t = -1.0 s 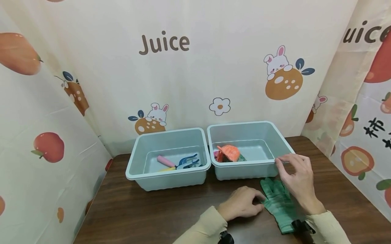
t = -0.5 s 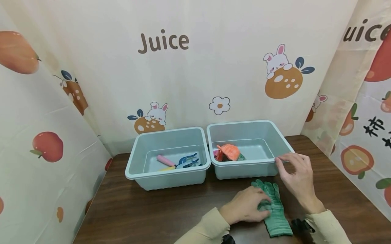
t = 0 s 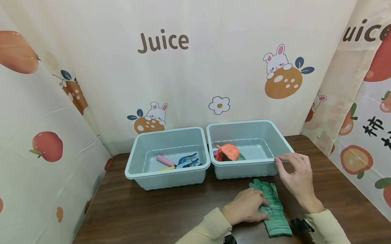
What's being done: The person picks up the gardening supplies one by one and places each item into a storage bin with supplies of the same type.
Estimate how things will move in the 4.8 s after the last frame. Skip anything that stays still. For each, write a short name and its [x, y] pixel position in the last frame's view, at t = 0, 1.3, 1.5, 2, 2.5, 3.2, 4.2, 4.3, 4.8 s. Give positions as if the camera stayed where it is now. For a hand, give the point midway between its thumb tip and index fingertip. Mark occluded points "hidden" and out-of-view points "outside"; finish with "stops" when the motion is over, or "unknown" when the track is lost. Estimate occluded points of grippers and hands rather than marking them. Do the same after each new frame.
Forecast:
green gardening glove: [272, 207] [274, 208] [274, 207] [276, 202] [279, 199] [281, 190] [278, 172] [277, 170] [264, 155]
left hand: [273, 215] [271, 207] [271, 205] [270, 199] [271, 194] [271, 187] [267, 169] [266, 167] [254, 151]

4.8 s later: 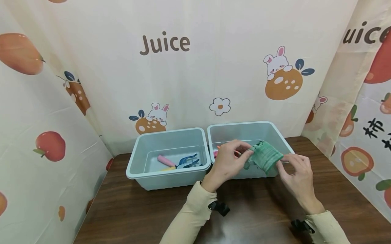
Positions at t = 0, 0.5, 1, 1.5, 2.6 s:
green gardening glove: [264, 155] [251, 145] [249, 145] [241, 156] [241, 156]
left hand: [254, 152] [242, 143] [241, 143] [241, 144] [236, 165]

